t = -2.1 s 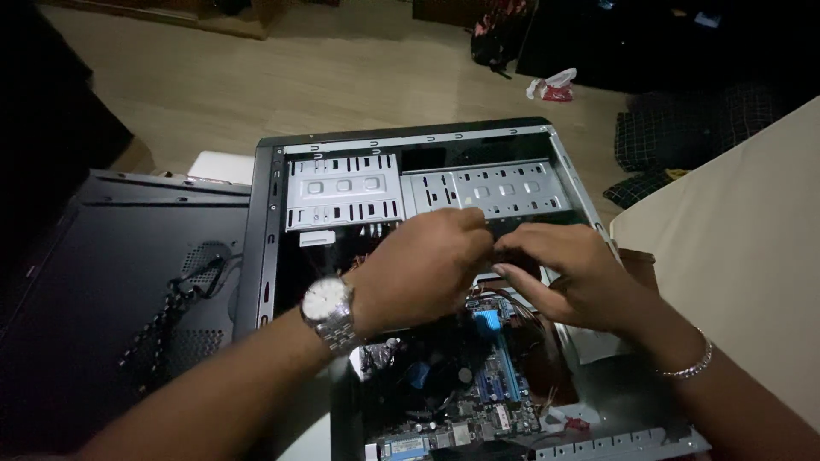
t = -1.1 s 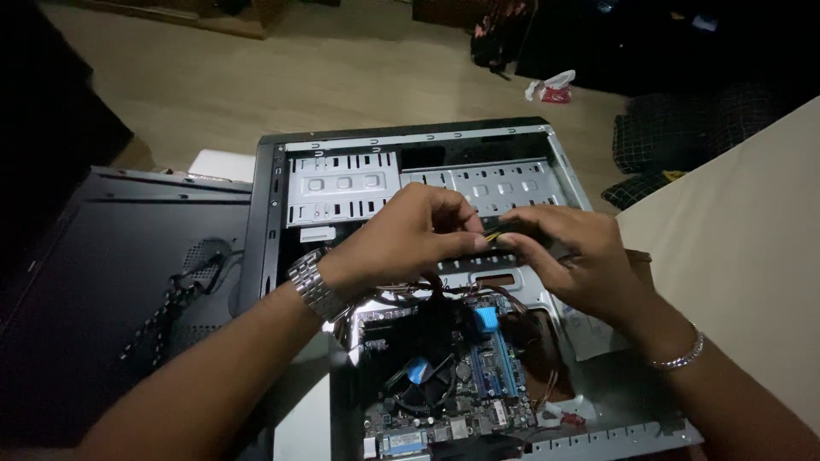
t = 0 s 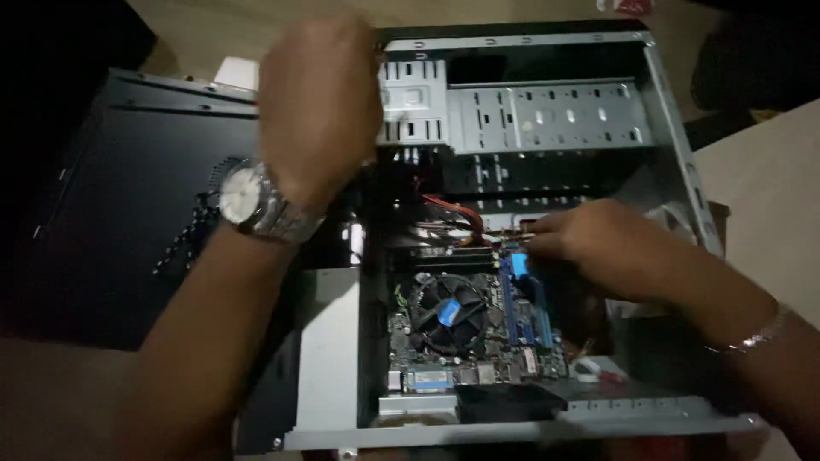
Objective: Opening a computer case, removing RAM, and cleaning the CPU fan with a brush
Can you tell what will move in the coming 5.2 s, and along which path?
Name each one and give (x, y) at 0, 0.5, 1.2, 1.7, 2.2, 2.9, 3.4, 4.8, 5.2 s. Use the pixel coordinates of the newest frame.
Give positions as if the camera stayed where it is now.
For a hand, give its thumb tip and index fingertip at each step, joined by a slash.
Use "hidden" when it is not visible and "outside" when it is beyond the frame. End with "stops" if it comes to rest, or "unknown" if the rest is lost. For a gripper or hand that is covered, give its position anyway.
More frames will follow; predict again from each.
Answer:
green RAM stick: (448, 261) (448, 261) (448, 266) (449, 267) (448, 266) (446, 266) (451, 265) hidden (480, 223)
left hand: (361, 41)/(368, 63) (362, 136)/(397, 80) (378, 263)/(364, 273) (367, 256)/(356, 265) (376, 255)/(360, 262) (381, 255)/(358, 260) (388, 256)/(372, 259) (437, 220)/(435, 225) (491, 220)/(507, 194)
right hand: (560, 263)/(535, 255) (533, 273)/(512, 260) (525, 271)/(527, 277) (530, 264)/(532, 271) (524, 260)/(536, 272) (525, 266)/(538, 280) (525, 269)/(537, 282) (483, 246)/(496, 256) (541, 195)/(543, 185)

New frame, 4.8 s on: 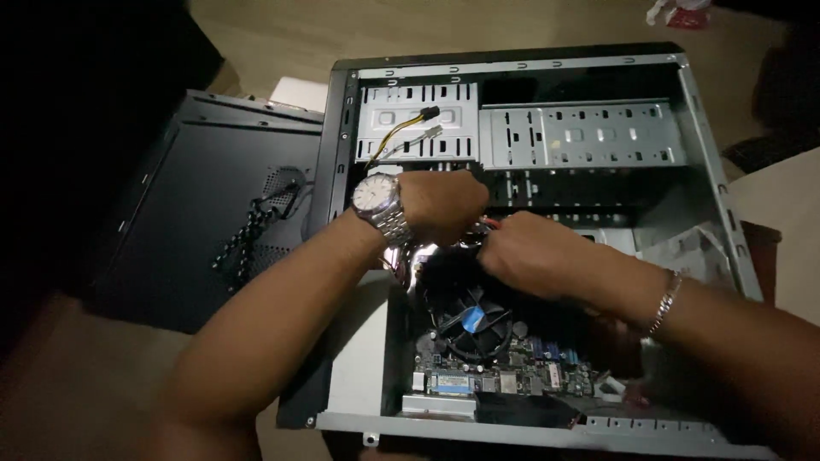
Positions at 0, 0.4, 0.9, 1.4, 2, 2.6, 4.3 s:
green RAM stick: hidden (494, 234) (567, 199) (581, 212) (635, 188) (753, 279) (621, 241)
paintbrush with red-tipped wooden handle: hidden hidden hidden hidden (718, 404) (726, 397) outside
left hand: (454, 231)/(452, 235) (501, 228)/(517, 204) (559, 206)/(596, 98) (554, 294)/(639, 103) (611, 291)/(692, 58) (695, 388)/(812, 119) (585, 344)/(662, 91)
right hand: (498, 256)/(511, 266) (550, 206)/(550, 196) (614, 142)/(595, 151) (626, 146)/(612, 145) (722, 362)/(723, 354) (717, 400)/(724, 392) outside

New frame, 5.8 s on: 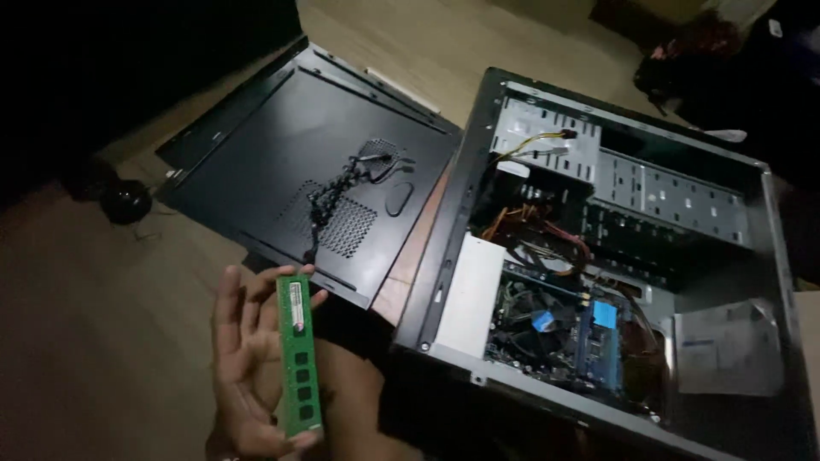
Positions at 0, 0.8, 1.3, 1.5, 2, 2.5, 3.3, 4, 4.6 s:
green RAM stick: (300, 355) (285, 345) (282, 363) (261, 350) (439, 332) (766, 346) (750, 368) (761, 345) outside
paintbrush with red-tipped wooden handle: hidden (396, 203) (384, 218) (471, 97) (721, 200) outside outside outside outside
black-handled screwdriver with red collar: hidden (384, 243) (364, 253) (455, 242) (701, 211) (714, 221) stops
red-handled screwdriver: hidden (363, 260) (343, 264) (407, 214) stops
left hand: (322, 431)/(234, 266) (273, 348)/(244, 274) (235, 326)/(259, 301) (220, 317)/(246, 301) (424, 296)/(443, 246) (731, 414)/(814, 259) (695, 411)/outside (693, 401)/outside (782, 388)/outside
right hand: (715, 213)/(704, 160) (380, 205)/(390, 202) (382, 225)/(385, 223) (500, 96)/(491, 101) (731, 226)/(745, 215) outside (794, 395)/(811, 372) (799, 446)/(787, 413) outside

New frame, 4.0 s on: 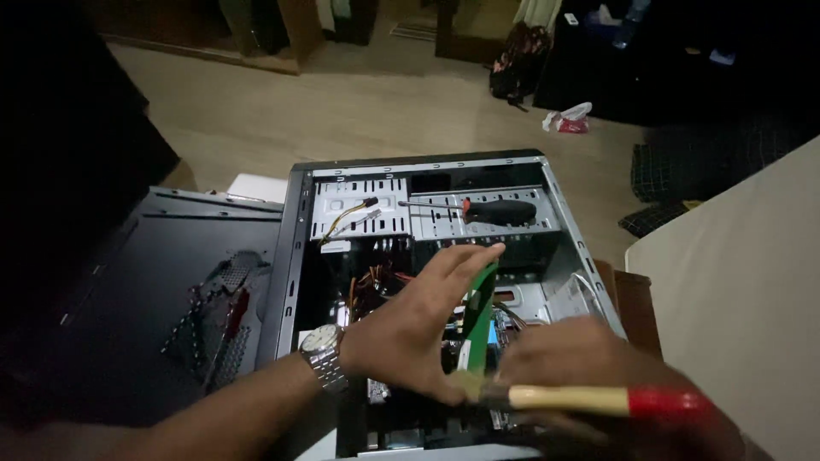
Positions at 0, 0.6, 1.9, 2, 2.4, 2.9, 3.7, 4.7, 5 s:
green RAM stick: (479, 323) (475, 291) (484, 321) (493, 319) (478, 337) (480, 339) hidden (478, 411) (479, 459)
paintbrush with red-tipped wooden handle: (577, 398) (590, 350) (600, 363) (606, 378) (581, 299) (624, 329) (561, 360) (703, 380) (603, 365)
left hand: (466, 391)/(500, 243) (457, 374)/(469, 201) (468, 399)/(485, 218) (469, 410)/(488, 222) (473, 407)/(492, 237) (480, 406)/(496, 236) (495, 338)/(506, 309) outside/(447, 312) outside/(456, 346)
right hand: (522, 400)/(507, 374) (525, 358)/(515, 335) (532, 367)/(526, 343) (545, 373)/(527, 351) (531, 319)/(528, 309) (550, 350)/(544, 331) (513, 340)/(507, 326) (601, 428)/(578, 401) (531, 412)/(525, 391)

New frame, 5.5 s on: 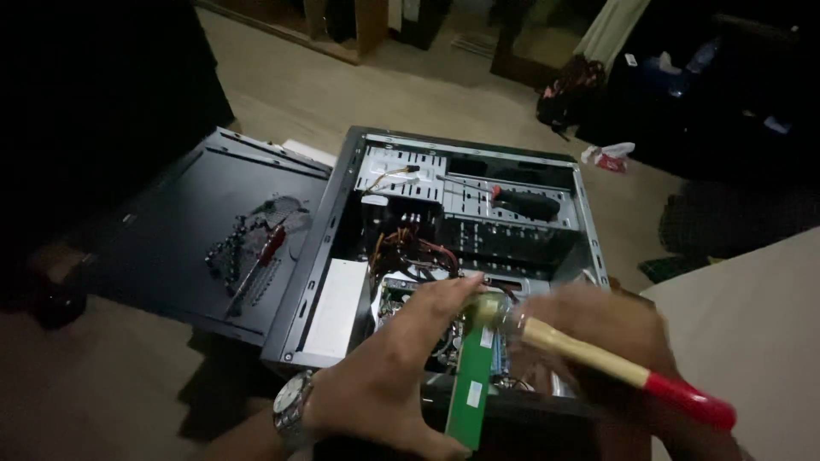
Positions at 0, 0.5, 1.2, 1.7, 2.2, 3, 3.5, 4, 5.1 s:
green RAM stick: (473, 374) (476, 371) (217, 240) (205, 258) (220, 232) stops
green RAM stick: hidden hidden (426, 285) (426, 285) (426, 285) (464, 275) (492, 268) (535, 307) (530, 275)
paintbrush with red-tipped wooden handle: (592, 357) (598, 368) (556, 374) (573, 374) (548, 386) (541, 396) (552, 377) (620, 388) (606, 313)
open black computer case: (452, 262) (452, 262) (452, 262) (452, 262) (452, 262) (452, 262) (452, 262) (452, 262) (461, 278)
left hand: (471, 446)/(480, 280) (478, 451)/(485, 286) (247, 261)/(185, 209) (225, 278)/(189, 231) (239, 269)/(245, 217) (457, 308)/(452, 303) (497, 266)/(510, 246) (526, 269)/(532, 249) (445, 401)/(458, 388)
right hand: (532, 375)/(517, 354) (526, 367)/(520, 348) (534, 372)/(539, 374) (551, 382)/(568, 401) (525, 375)/(529, 352) (523, 383)/(527, 361) (531, 366)/(529, 337) (563, 360)/(540, 342) (550, 299)/(551, 328)

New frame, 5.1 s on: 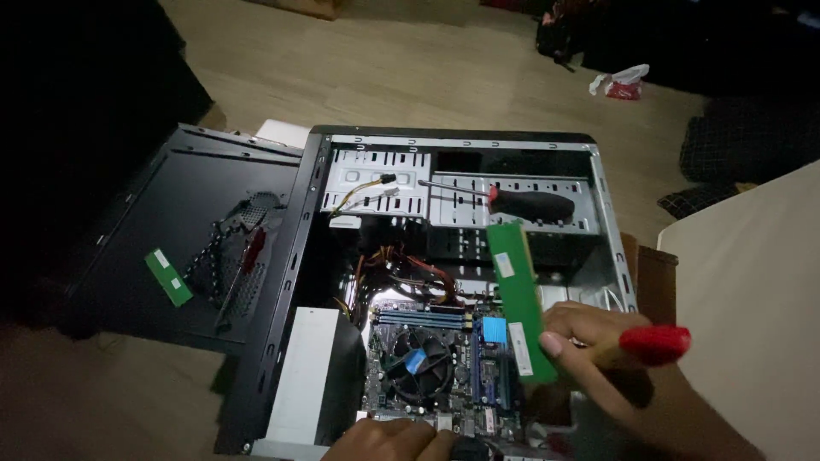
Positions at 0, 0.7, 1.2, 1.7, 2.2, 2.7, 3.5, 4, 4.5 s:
green RAM stick: (521, 302) (414, 323) (344, 398) (340, 390) (363, 380) (382, 380) (399, 374) stops
paintbrush with red-tipped wooden handle: (615, 350) (489, 357) (539, 320) (481, 404) (501, 404) (535, 421) (507, 435) (484, 417) (496, 426)
left hand: (438, 449)/(452, 430) (465, 415)/(402, 247) outside/(351, 303) outside/(339, 316) (329, 460)/(347, 308) (392, 415)/(374, 314) (421, 449)/(391, 300) (408, 430)/(390, 302) (417, 445)/(382, 298)
right hand: (547, 335)/(551, 366) (439, 354)/(462, 372) (471, 358)/(446, 339) (420, 422)/(394, 388) (430, 428)/(408, 395) (452, 453)/(432, 430) (449, 414)/(437, 409) (430, 422)/(437, 413) (440, 422)/(435, 409)

